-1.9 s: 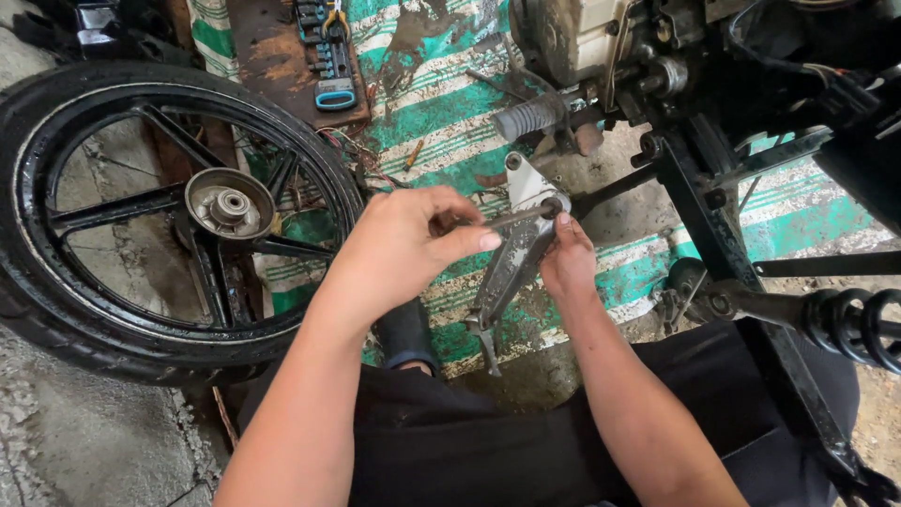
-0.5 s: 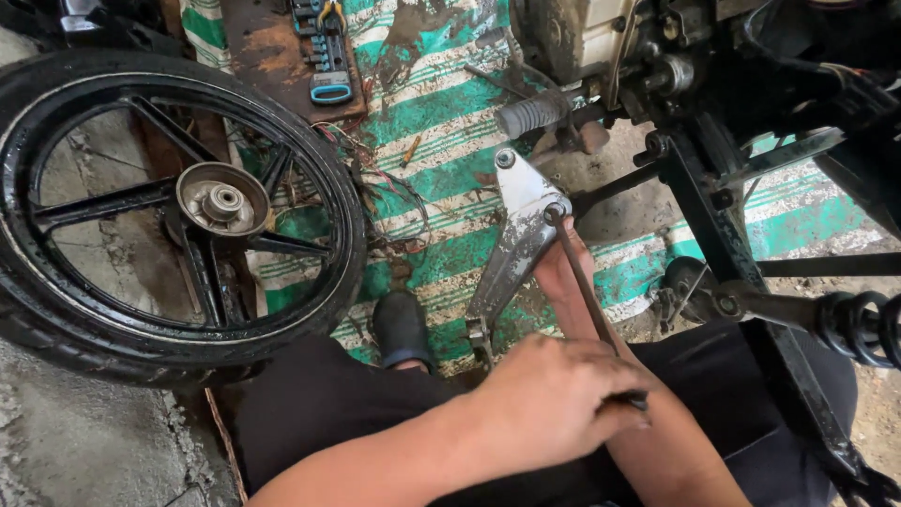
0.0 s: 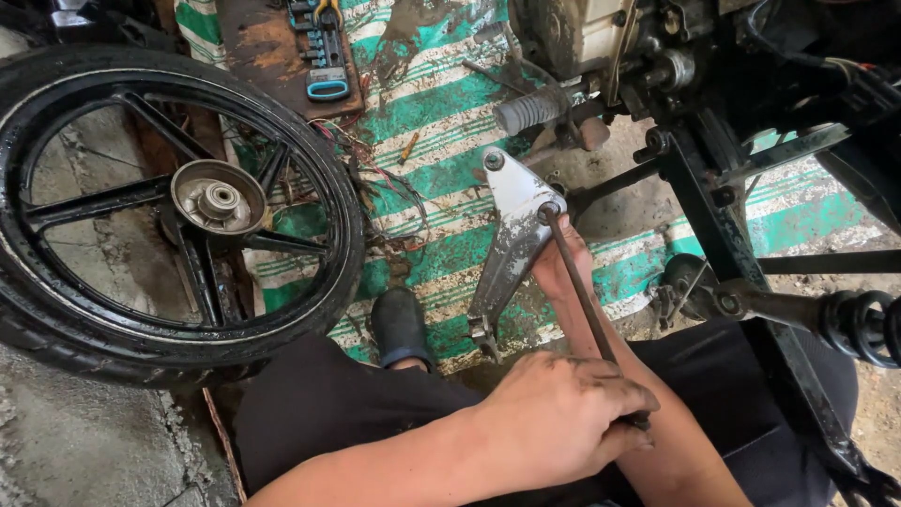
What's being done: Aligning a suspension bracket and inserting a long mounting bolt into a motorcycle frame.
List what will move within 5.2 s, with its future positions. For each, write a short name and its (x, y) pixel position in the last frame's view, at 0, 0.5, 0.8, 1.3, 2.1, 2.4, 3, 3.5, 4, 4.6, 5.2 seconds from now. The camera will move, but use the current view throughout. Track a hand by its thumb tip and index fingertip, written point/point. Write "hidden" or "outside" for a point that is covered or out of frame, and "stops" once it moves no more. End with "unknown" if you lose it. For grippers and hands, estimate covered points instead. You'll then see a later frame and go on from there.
silver metal bracket: (517, 235) (517, 236) (520, 236) (530, 232) (508, 249) (501, 247) (507, 246) (513, 254) (516, 245) (501, 244) (508, 233)
long mounting bolt: (586, 303) (586, 303) (585, 297) (523, 292) (433, 188) (430, 183) (423, 188) (469, 209) (379, 205) (410, 218) hidden
left hand: (636, 434)/(642, 406) (637, 438)/(641, 408) (629, 422)/(627, 395) (518, 335)/(536, 308) (403, 195)/(410, 176) (419, 194)/(423, 173) (431, 207)/(436, 185) (481, 236)/(490, 205) (378, 204)/(385, 186) (433, 194)/(413, 183) (492, 207)/(474, 219)
right hand: (563, 215)/(544, 213) (566, 216)/(550, 213) (568, 214)/(553, 213) (568, 214)/(550, 209) (546, 213)/(532, 211) (541, 213)/(528, 211) (548, 212)/(533, 211) (556, 212)/(536, 206) (558, 212)/(539, 205) (557, 204)/(529, 205) (577, 204)/(541, 202)

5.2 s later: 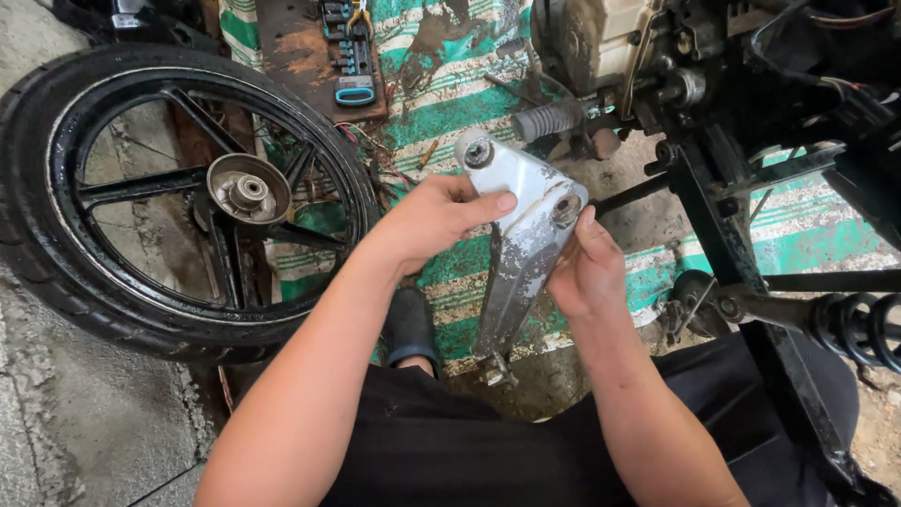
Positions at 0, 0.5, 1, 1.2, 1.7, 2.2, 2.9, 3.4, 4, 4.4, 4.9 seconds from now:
silver metal bracket: (527, 232) (541, 227) (526, 230) (514, 229) (514, 219) (492, 209) (518, 239) (527, 240) stops
small round bushing: hidden hidden hidden hidden hidden (586, 207) (531, 181) (496, 132) stops
left hand: (514, 204)/(496, 216) (531, 205)/(511, 229) (513, 172)/(481, 210) (493, 162)/(470, 201) (495, 154)/(480, 191) (478, 147)/(462, 185) (520, 172)/(505, 197) (527, 180)/(511, 207) stops
right hand: (592, 210)/(559, 207) (587, 205)/(573, 199) (536, 228)/(541, 236) (532, 246)/(541, 257) (539, 252)/(541, 245) (595, 207)/(584, 190) (529, 199)/(537, 180) (500, 138)/(506, 108) (511, 141)/(509, 100) (498, 142)/(495, 100) (519, 149)/(496, 114)

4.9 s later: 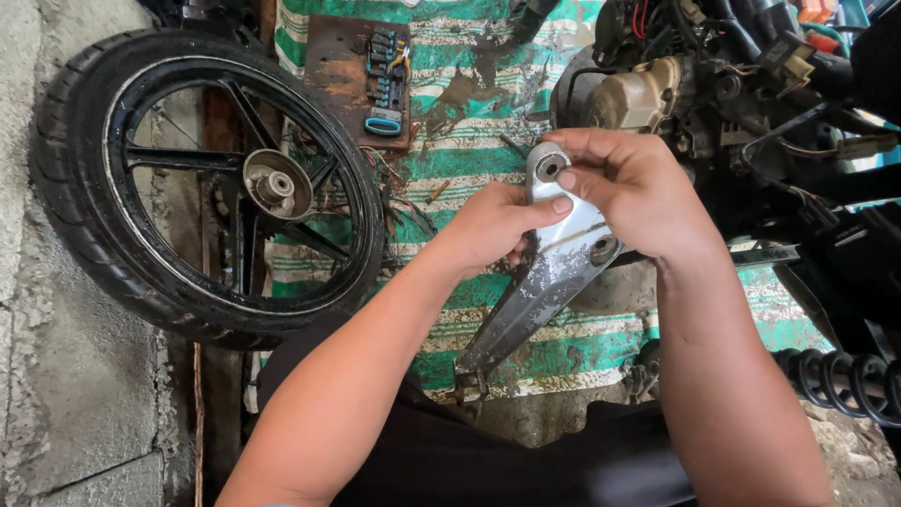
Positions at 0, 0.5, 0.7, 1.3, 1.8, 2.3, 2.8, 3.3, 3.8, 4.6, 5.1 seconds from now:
silver metal bracket: (560, 262) (560, 264) (562, 262) (564, 261) (562, 259) (551, 233) (578, 241) (573, 246) (571, 255) (561, 261) (552, 261)
long mounting bolt: hidden hidden hidden hidden hidden hidden (506, 198) (464, 170) (463, 180) stops
small round bushing: (550, 168) (555, 170) (559, 166) (557, 162) (553, 159) (510, 134) (534, 146) (512, 159) (507, 168) (494, 173) (492, 175)
left hand: (568, 208)/(546, 230) (569, 214)/(543, 236) (572, 212)/(548, 235) (575, 208)/(551, 231) (572, 199)/(554, 223) (538, 167)/(523, 193) (554, 203)/(530, 195) (498, 179)/(492, 146) (500, 177)/(492, 169) (502, 165)/(493, 167) (506, 192)/(485, 171)
right hand: (566, 183)/(551, 151) (549, 183)/(553, 150) (554, 180)/(556, 149) (547, 179)/(550, 145) (576, 142)/(558, 138) (606, 279)/(592, 239) (562, 290)/(596, 263) (571, 291)/(585, 269) (563, 300)/(581, 276) (557, 309)/(579, 282) (550, 301)/(566, 273)

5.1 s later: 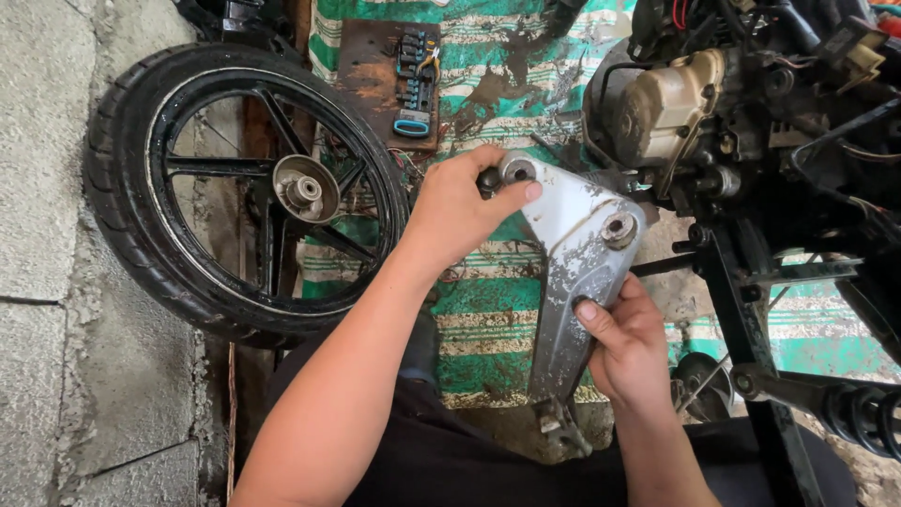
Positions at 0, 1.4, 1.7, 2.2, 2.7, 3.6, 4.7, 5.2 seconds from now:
silver metal bracket: (580, 262) (579, 259) (590, 258) (600, 256) (585, 257) (590, 256) (591, 262) (594, 266)
long mounting bolt: (489, 182) (492, 207) (492, 196) (483, 180) (485, 184) (489, 190) (483, 194) (485, 199)
small round bushing: (520, 173) (526, 168) (532, 169) (543, 167) (510, 171) (522, 169) (527, 178) (525, 182)
left hand: (534, 191)/(513, 169) (495, 183)/(515, 170) (482, 166)/(509, 148) (528, 188)/(514, 142) (527, 174)/(509, 148) (527, 184)/(534, 151) (527, 204)/(512, 180) (527, 198)/(519, 174)
right hand: (577, 303)/(594, 275) (602, 300)/(584, 273) (596, 299)/(600, 279) (602, 299)/(614, 276) (569, 308)/(595, 276) (583, 300)/(599, 271) (592, 312)/(604, 289) (583, 314)/(611, 283)

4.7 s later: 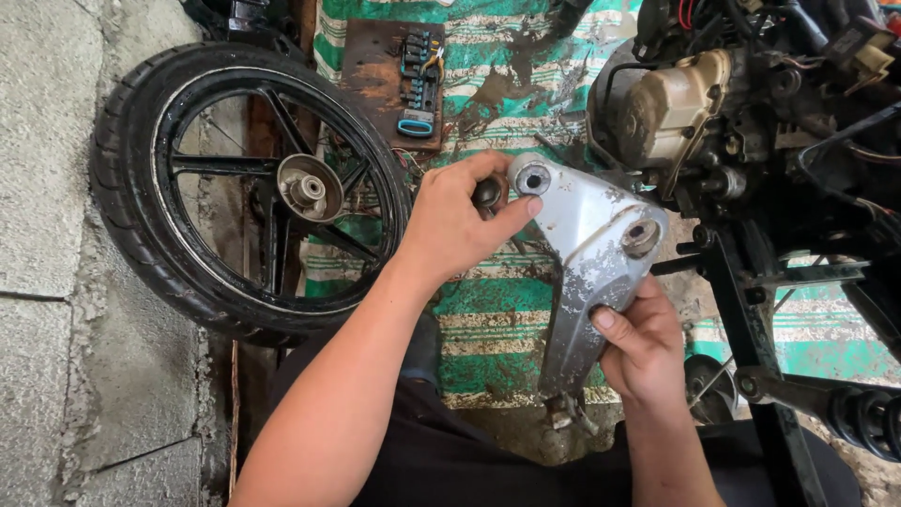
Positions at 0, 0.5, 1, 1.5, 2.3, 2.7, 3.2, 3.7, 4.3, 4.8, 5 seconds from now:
long mounting bolt: (487, 196) (489, 200) hidden hidden (502, 236) (492, 257) (495, 260) (492, 252) (509, 256) (497, 257) (490, 210)
small round bushing: (532, 180) (530, 184) (537, 166) (543, 163) (533, 171) (527, 176) (517, 172) (521, 178) (519, 169) (530, 183) (527, 188)
left hand: (532, 206)/(517, 182) (532, 200)/(523, 176) (531, 171)/(516, 128) (525, 176)/(538, 150) (529, 189)/(511, 143) (528, 191)/(517, 176) (526, 180)/(519, 190) (515, 167)/(510, 205) (530, 173)/(511, 199) (525, 207)/(527, 185) (527, 204)/(525, 196)
right hand: (596, 315)/(609, 292) (588, 317)/(616, 286) (593, 318)/(617, 282) (600, 315)/(605, 279) (598, 317)/(603, 279) (595, 320)/(597, 284) (591, 322)/(596, 279) (586, 316)/(590, 278) (587, 321)/(594, 282) stops

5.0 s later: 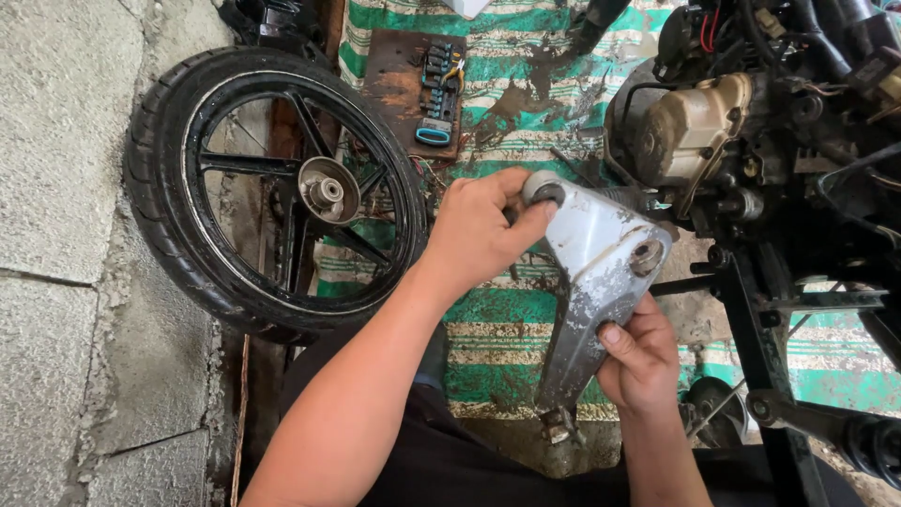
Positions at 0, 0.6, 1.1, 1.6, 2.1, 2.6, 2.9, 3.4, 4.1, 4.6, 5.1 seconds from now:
long mounting bolt: (510, 215) (513, 259) (514, 261) (516, 263) (537, 269) (510, 267) (511, 261) (506, 266) (489, 267) (492, 265) (496, 251)
small round bushing: (548, 196) (537, 193) (552, 204) (562, 196) (568, 178) (553, 176) (542, 188) (560, 188) (561, 181) (549, 186) (568, 184)
left hand: (547, 211)/(545, 204) (546, 195)/(527, 214) (571, 209)/(548, 202) (539, 229)/(556, 195) (563, 204)/(552, 235) (552, 191)/(555, 171) (555, 207)/(558, 184) (562, 202)/(568, 186) (541, 172)/(550, 172) (548, 188)/(527, 202) (535, 166)/(551, 164)
right hand: (606, 331)/(611, 298) (596, 330)/(609, 303) (602, 335)/(603, 301) (606, 335)/(607, 298) (586, 332)/(609, 289) (574, 337)/(611, 304) (577, 343)/(610, 301) (591, 338)/(614, 300) (603, 330)/(613, 299) (593, 335)/(604, 301) (615, 330)/(614, 298)

